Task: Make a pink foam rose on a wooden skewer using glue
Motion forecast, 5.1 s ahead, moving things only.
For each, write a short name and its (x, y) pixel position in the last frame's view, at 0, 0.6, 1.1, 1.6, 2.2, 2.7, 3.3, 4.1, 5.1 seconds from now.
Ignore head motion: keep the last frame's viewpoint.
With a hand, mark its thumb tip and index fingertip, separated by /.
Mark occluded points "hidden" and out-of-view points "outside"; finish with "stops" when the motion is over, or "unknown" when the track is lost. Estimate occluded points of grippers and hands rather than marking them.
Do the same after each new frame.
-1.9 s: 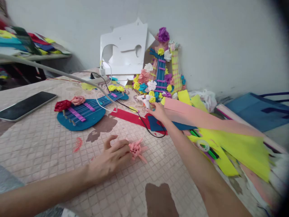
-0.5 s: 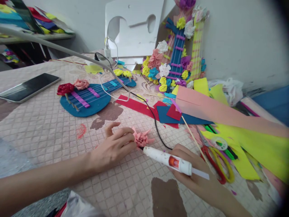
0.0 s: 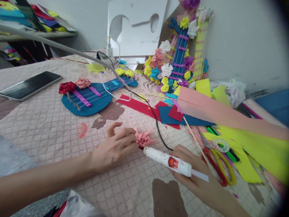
white hot glue gun: (168, 161) (169, 163) (173, 165) (185, 153) (160, 90) (162, 90) (160, 89) (163, 90) (163, 90)
pink foam rose in progress: (143, 139) (143, 140) (144, 139) (144, 137) (144, 134) stops
left hand: (135, 145)/(140, 147) (135, 144)/(139, 147) (134, 144)/(140, 145) (135, 140)/(141, 143) (136, 137)/(140, 141) (136, 137)/(140, 140) (135, 136)/(140, 141) (139, 138)/(141, 140) (139, 136)/(144, 121)
right hand: (172, 168)/(173, 169) (171, 171)/(172, 170) (173, 172)/(172, 169) (179, 159)/(184, 163) (158, 96)/(159, 97) (162, 100)/(163, 95) (160, 98)/(161, 94) (148, 144)/(151, 125) (145, 141)/(147, 125)

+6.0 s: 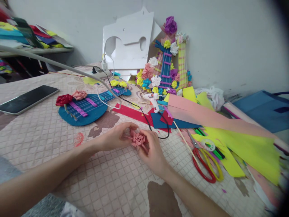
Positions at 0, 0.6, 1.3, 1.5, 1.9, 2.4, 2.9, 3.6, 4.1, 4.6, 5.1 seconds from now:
right hand: (140, 146)/(140, 131) (140, 146)/(140, 131) (140, 146)/(140, 131) (139, 146)/(141, 131) (141, 146)/(140, 131) (153, 137)/(148, 133) (141, 144)/(139, 132) stops

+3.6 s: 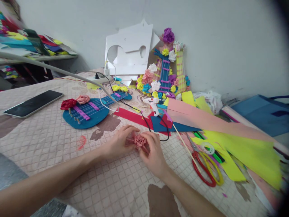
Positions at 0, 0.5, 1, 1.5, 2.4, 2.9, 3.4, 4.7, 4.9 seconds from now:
left hand: (136, 144)/(140, 133) (135, 144)/(140, 132) (135, 145)/(141, 134) (135, 145)/(141, 134) (129, 140)/(139, 132) (132, 140)/(134, 137) (131, 138)/(130, 139) (132, 144)/(137, 131) (131, 142)/(135, 130)
right hand: (143, 148)/(140, 135) (143, 148)/(141, 135) (143, 148)/(141, 135) (143, 147)/(141, 135) (143, 147)/(141, 135) (143, 147)/(140, 135) (143, 147)/(140, 135) (154, 144)/(150, 136) (155, 150)/(149, 146)

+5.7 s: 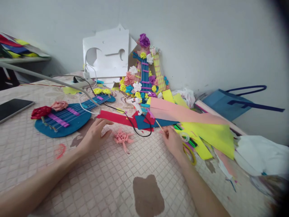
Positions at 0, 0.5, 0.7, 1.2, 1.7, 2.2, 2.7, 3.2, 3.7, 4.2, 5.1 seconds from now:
pink foam rose in progress: (122, 138) (122, 138) (122, 138) (122, 138) (122, 138) (122, 138) (122, 138) (119, 146) (119, 146) (119, 148) (120, 151)
wooden skewer: (163, 131) (134, 146) (128, 148) (126, 148) (131, 153) (129, 158) (129, 159) (125, 159) (124, 162) (123, 164) (124, 168)
left hand: (110, 129)/(113, 125) (111, 129)/(114, 125) (109, 131)/(112, 127) (110, 134)/(113, 130) (109, 141)/(109, 134) (120, 159)/(119, 157) (117, 159)/(119, 162) (115, 160)/(117, 164) (116, 162)/(119, 164) (115, 163)/(117, 165) (116, 166)/(120, 164)
right hand: (165, 132)/(164, 133) (137, 151)/(135, 148) (131, 151)/(127, 149) (131, 151)/(127, 151) (130, 153)/(128, 156) (129, 157)/(128, 161) (128, 158)/(128, 162) (131, 159)/(126, 157) (123, 163)/(121, 156) (125, 162)/(123, 162) (123, 168)/(122, 164)

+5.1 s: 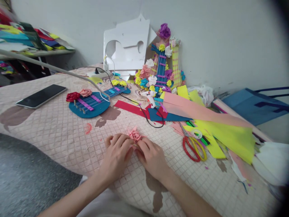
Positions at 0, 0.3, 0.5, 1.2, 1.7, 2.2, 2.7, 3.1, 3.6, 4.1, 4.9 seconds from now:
pink foam rose in progress: (135, 136) (134, 135) (134, 136) (133, 138) (133, 139) (131, 139) (132, 140) (131, 141) (131, 141) (129, 142) (135, 140)
wooden skewer: (141, 148) (142, 149) (142, 149) (142, 151) (142, 152) (142, 152) (143, 153) (146, 153) (146, 153) (147, 152) (152, 150)
left hand: (131, 146)/(135, 145) (131, 146)/(135, 145) (130, 147)/(135, 146) (130, 148)/(133, 149) (129, 150)/(133, 149) (129, 151)/(133, 151) (129, 150)/(134, 150) (130, 151)/(133, 151) (130, 151)/(132, 151) (124, 153)/(124, 144) (132, 143)/(134, 138)
right hand: (137, 149)/(137, 146) (137, 148)/(136, 147) (136, 149)/(136, 148) (136, 151)/(135, 150) (136, 153)/(134, 150) (136, 153)/(134, 150) (136, 153)/(133, 150) (137, 153)/(133, 151) (137, 153)/(133, 152) (139, 152)/(133, 151) (140, 149)/(137, 149)

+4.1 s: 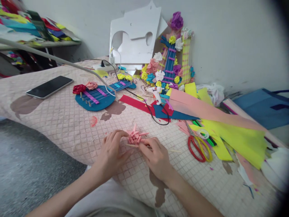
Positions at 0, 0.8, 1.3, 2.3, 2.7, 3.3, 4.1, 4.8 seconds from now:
pink foam rose in progress: (135, 137) (141, 135) (141, 135) (142, 136) (141, 135) (141, 137) (142, 137) (136, 134)
wooden skewer: (151, 148) (157, 147) (155, 146) (156, 147) (156, 147) (152, 148) (160, 152) (176, 129)
left hand: (128, 148)/(129, 138) (137, 139)/(139, 133) (138, 140)/(137, 144) (139, 143)/(140, 143) (138, 142)/(140, 143) (136, 143)/(139, 143) (138, 142)/(141, 145) (129, 139)/(132, 142)
right hand: (143, 147)/(137, 146) (144, 145)/(141, 145) (143, 145)/(142, 145) (146, 145)/(142, 145) (145, 144)/(143, 145) (149, 148)/(148, 147) (179, 161)/(175, 161) (178, 134)/(176, 129)

